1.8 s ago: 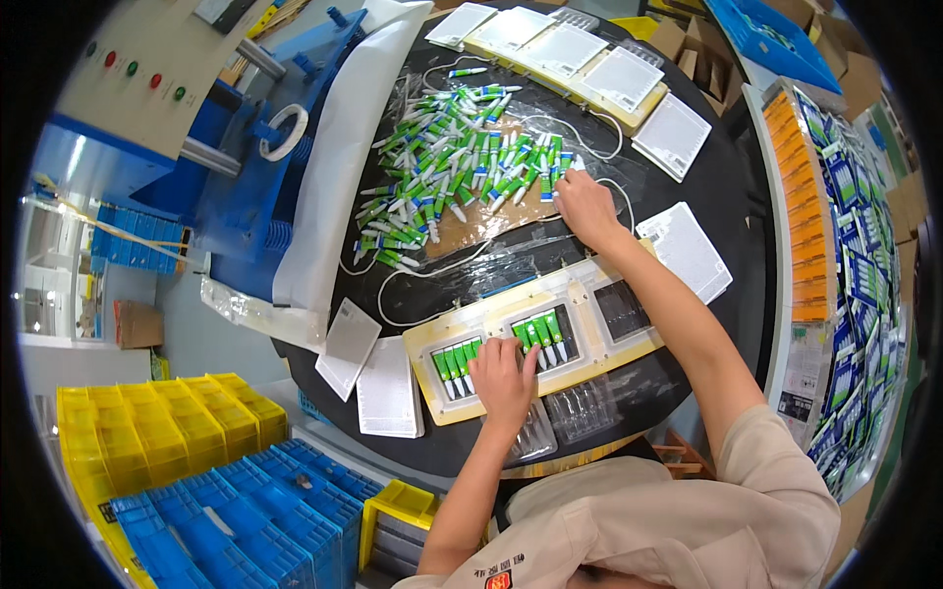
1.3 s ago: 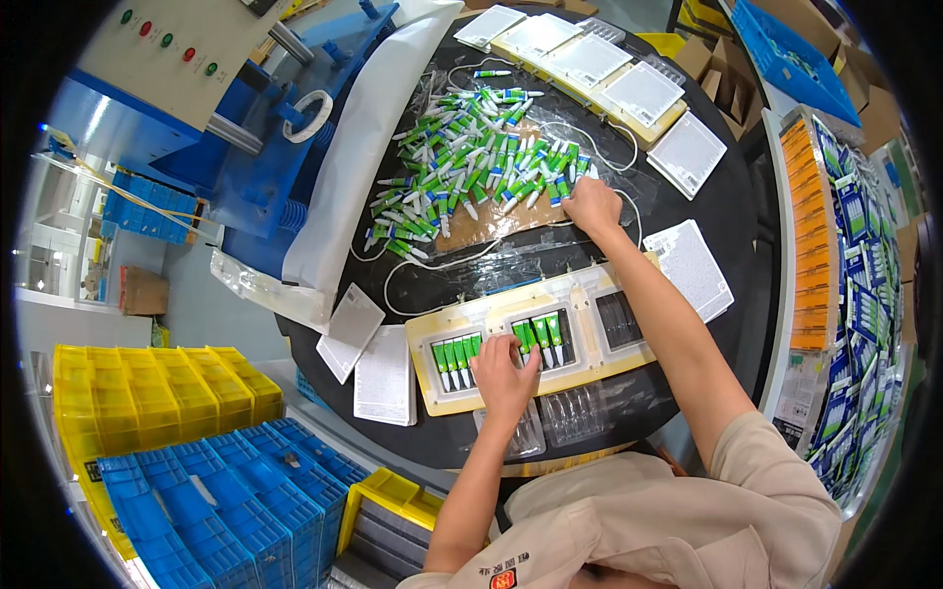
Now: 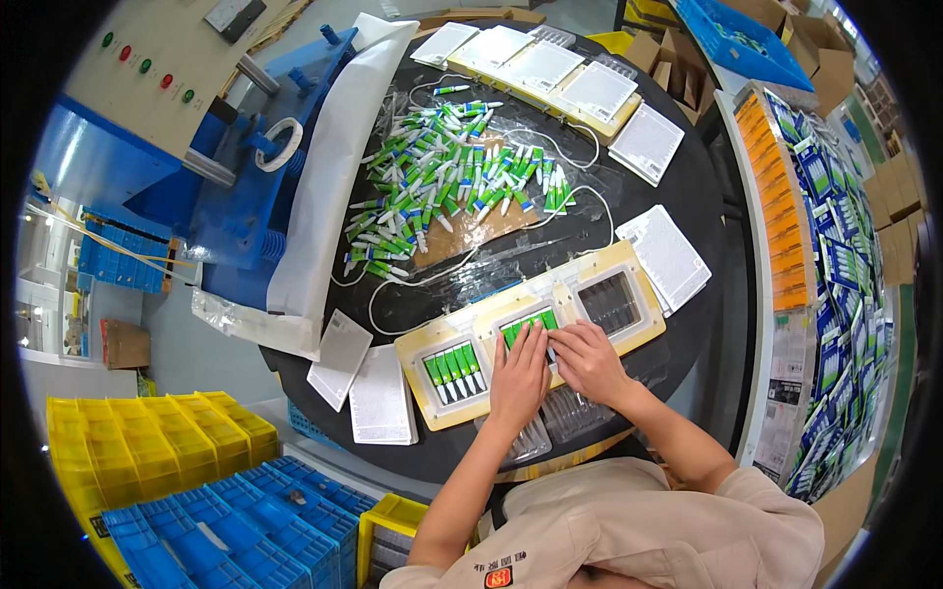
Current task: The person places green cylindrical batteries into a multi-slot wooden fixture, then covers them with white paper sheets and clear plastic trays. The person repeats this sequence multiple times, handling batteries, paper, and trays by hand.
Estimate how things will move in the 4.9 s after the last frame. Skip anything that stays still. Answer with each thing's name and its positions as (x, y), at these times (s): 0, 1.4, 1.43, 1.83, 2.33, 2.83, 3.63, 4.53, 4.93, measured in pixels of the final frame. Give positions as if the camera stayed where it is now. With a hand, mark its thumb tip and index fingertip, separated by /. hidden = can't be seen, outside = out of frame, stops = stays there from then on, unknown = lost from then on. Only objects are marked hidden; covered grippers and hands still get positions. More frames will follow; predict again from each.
green and white tube: hidden (559, 253) (573, 273) (589, 307) stops
green and white tube: hidden (595, 237) (603, 259) (597, 301) (601, 308) stops
green and white tube: hidden (566, 198) (566, 198) (566, 198) (566, 198) (567, 208) (575, 207) (603, 297) (611, 304)
green and white tube: hidden (579, 190) (579, 190) (579, 190) (572, 196) (645, 185) (664, 284) (615, 299) (620, 299)
left hand: (546, 362)/(542, 332) (556, 246)/(552, 241) (572, 277)/(571, 271) (589, 338)/(598, 319) (557, 197)/(549, 194) (585, 185)/(561, 201) (574, 219)/(574, 207) (615, 347)/(603, 312) (626, 351)/(625, 317)
right hand: (559, 362)/(553, 343) (601, 251)/(593, 239) (616, 278)/(605, 264) (608, 329)/(600, 319) (563, 178)/(581, 175) (656, 184)/(651, 186) (664, 293)/(668, 285) (630, 310)/(622, 304) (539, 189)/(535, 187)

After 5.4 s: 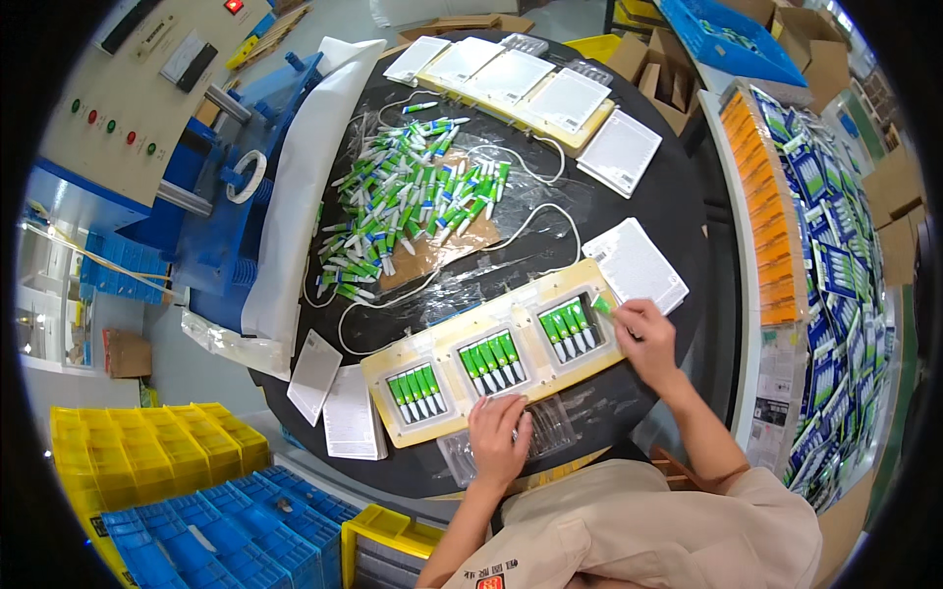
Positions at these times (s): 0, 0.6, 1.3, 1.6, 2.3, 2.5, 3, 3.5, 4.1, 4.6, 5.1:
white printed backing card: (314, 377) (319, 362) (321, 364) (323, 373) (412, 408) (422, 404) (424, 395) (423, 391) (422, 401) stops
white printed backing card: (637, 268) (630, 266) (639, 272) (647, 269) (592, 342) (585, 337) (583, 346) (587, 340) (575, 331) (576, 333) (588, 340)
left hand: (527, 415)/(524, 401) (311, 400)/(301, 370) (319, 405)/(315, 374) (314, 415)/(314, 387) (434, 442)/(437, 440) (443, 443)/(448, 440) (450, 437)/(457, 414) (449, 434)/(456, 410) (534, 387)/(520, 349) (547, 355)/(534, 311) (555, 330)/(547, 291)
right hand: (619, 323)/(616, 309) (660, 311)/(638, 276) (615, 334)/(588, 302) (663, 308)/(653, 281) (605, 384)/(597, 362) (598, 387)/(588, 364) (599, 392)/(587, 372) (599, 386)/(586, 365) (592, 381)/(575, 358) (560, 326)/(570, 287) (565, 323)/(570, 284)

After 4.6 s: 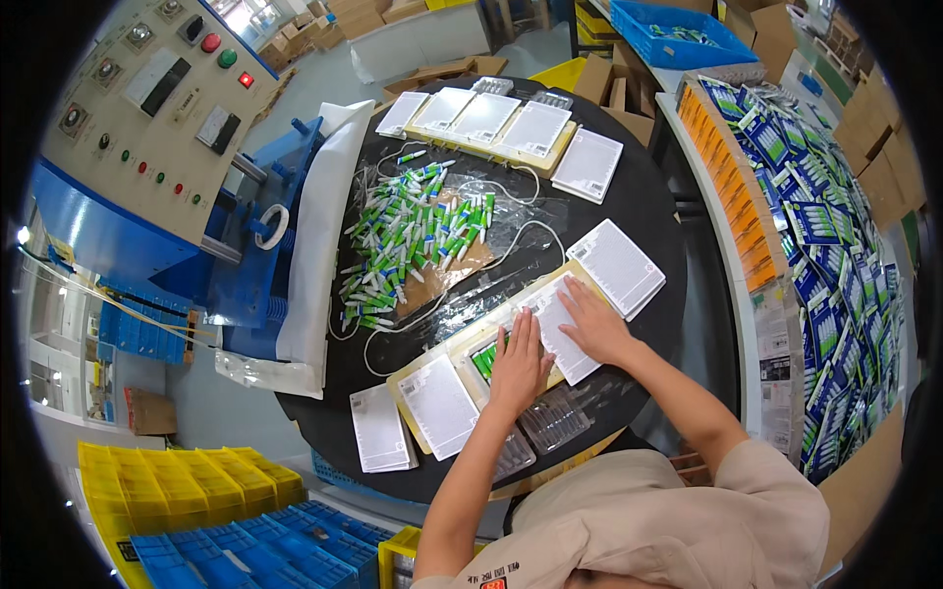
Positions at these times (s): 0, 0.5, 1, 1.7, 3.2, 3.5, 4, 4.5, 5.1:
white printed backing card: (616, 268) (616, 268) (609, 259) (626, 254) (508, 360) stops
left hand: (551, 355)/(533, 318) (554, 331)/(542, 297) (567, 352)/(548, 313) unknown
right hand: (559, 327)/(562, 292) (563, 324)/(561, 289) (626, 258)/(614, 224) (670, 269)/(657, 253) (519, 393)/(507, 354) (508, 386)/(498, 348) (559, 344)/(552, 310) (675, 276)/(666, 281) (639, 303)/(610, 288)

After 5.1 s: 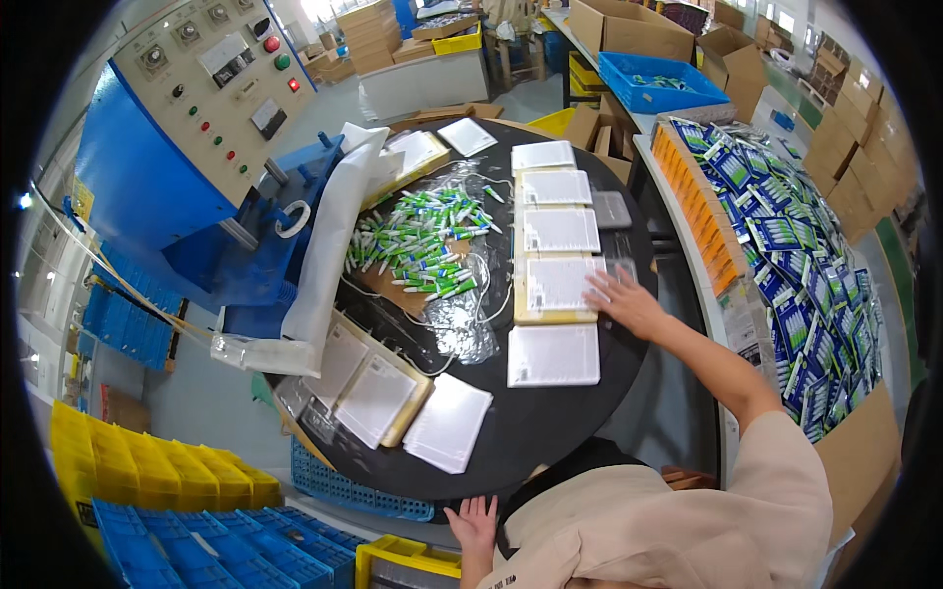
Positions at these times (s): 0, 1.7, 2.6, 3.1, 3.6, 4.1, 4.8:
clear plastic blister tray: hidden (466, 440) (465, 442) (423, 387) stops
clear plastic blister tray: hidden (555, 394) (550, 393) (482, 356) stops
clear plastic blister tray: hidden hidden hidden hidden hidden (518, 327) (539, 317)
left hand: (439, 506)/(466, 492) (479, 476)/(470, 465) (464, 469)/(464, 467) (427, 414)/(429, 408) (469, 421)/(462, 411) (523, 414)/(505, 383) (466, 354)/(455, 346)
right hand: (615, 307)/(589, 293) (776, 302)/(770, 294) (570, 419)/(565, 416) (510, 377)/(503, 373) (505, 380)/(494, 375) (508, 333)/(503, 332) (544, 306)/(541, 303)

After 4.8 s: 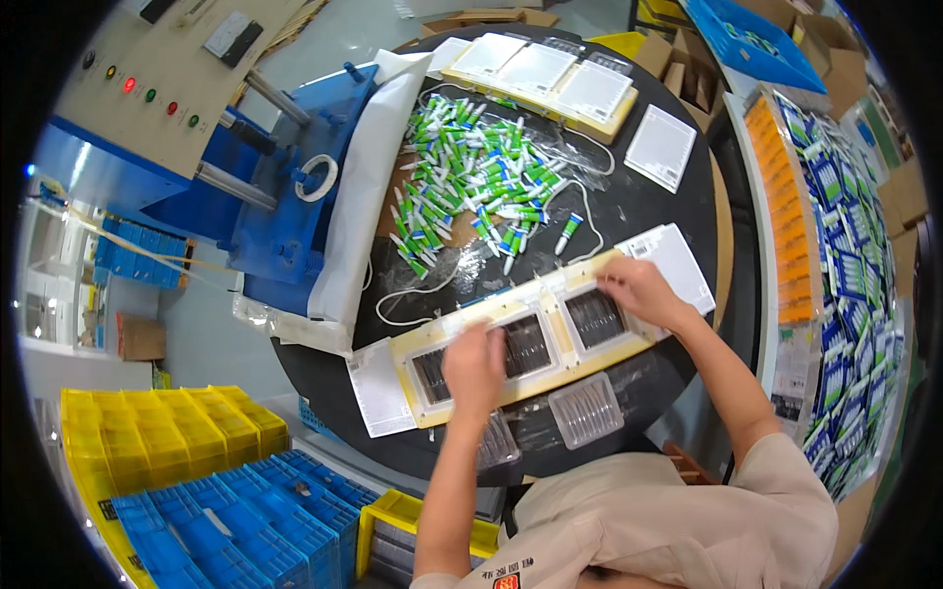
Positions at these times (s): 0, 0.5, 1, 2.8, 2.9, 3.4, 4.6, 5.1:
green and white tube: (413, 264) (412, 252) (424, 261) (414, 372) stops
green and white tube: (567, 233) (522, 256) (490, 351) (422, 369) stops
green and white tube: hidden hidden hidden (423, 272) (414, 273) (438, 362) stops
green and white tube: hidden hidden hidden (420, 246) (423, 246) (450, 359) (447, 367) (447, 367)
left hand: (499, 336)/(486, 324) (420, 261)/(406, 268) (440, 262)/(421, 252) (421, 263)/(409, 274) (420, 267)/(413, 272) (456, 393)/(460, 375) (469, 399)/(450, 374) (476, 402)/(459, 374)
right hand: (601, 292)/(596, 286) (527, 268)/(522, 257) (501, 359)/(487, 348) (430, 248)/(438, 240) (438, 259)/(446, 250) (472, 373)/(467, 360) (491, 369)/(483, 357) (475, 378)/(469, 362)

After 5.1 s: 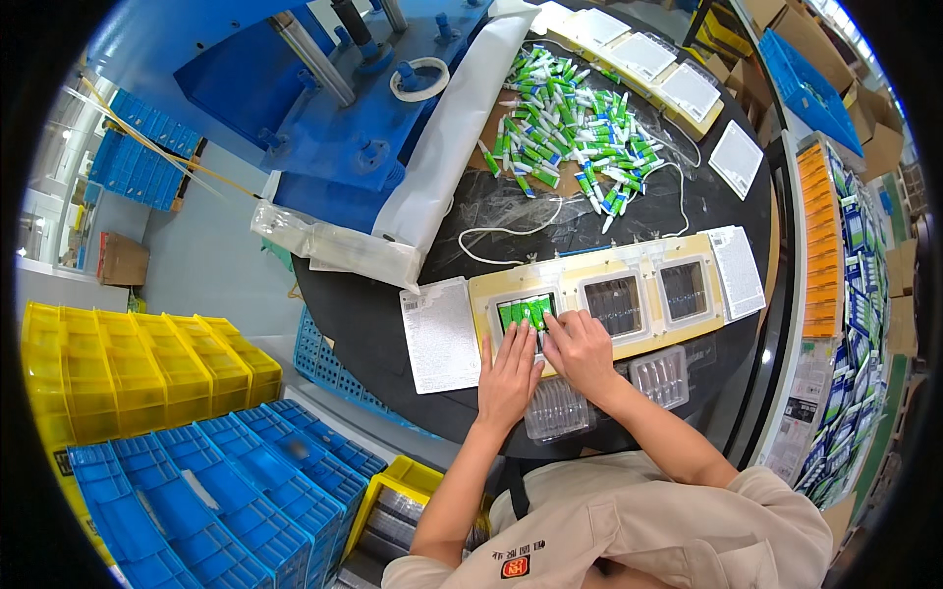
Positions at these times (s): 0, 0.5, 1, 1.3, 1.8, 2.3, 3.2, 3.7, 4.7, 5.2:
green and white tube: hidden hidden hidden hidden hidden (516, 186) (516, 186) (509, 203) (578, 317) hidden
green and white tube: hidden hidden hidden hidden hidden hidden (586, 195) (614, 265) (589, 315) hidden
green and white tube: hidden hidden hidden hidden hidden hidden hidden (536, 183) (537, 171) (602, 283)
green and white tube: hidden hidden hidden hidden hidden hidden hidden hidden (591, 188) (643, 294)
left hand: (540, 364)/(531, 330) (540, 364)/(530, 331) (538, 363)/(525, 330) (537, 363)/(524, 329) (536, 361)/(523, 330) (539, 363)/(518, 324) (538, 282)/(534, 260) (523, 214)/(515, 207) (532, 212)/(536, 194) (592, 293)/(588, 271)
right hand: (550, 337)/(548, 318) (547, 335)/(540, 312) (541, 336)/(538, 313) (540, 335)/(539, 313) (534, 327)/(534, 312) (548, 339)/(546, 313) (588, 203)/(599, 195) (631, 274)/(631, 258) (611, 219)/(608, 213) (640, 296)/(642, 280)

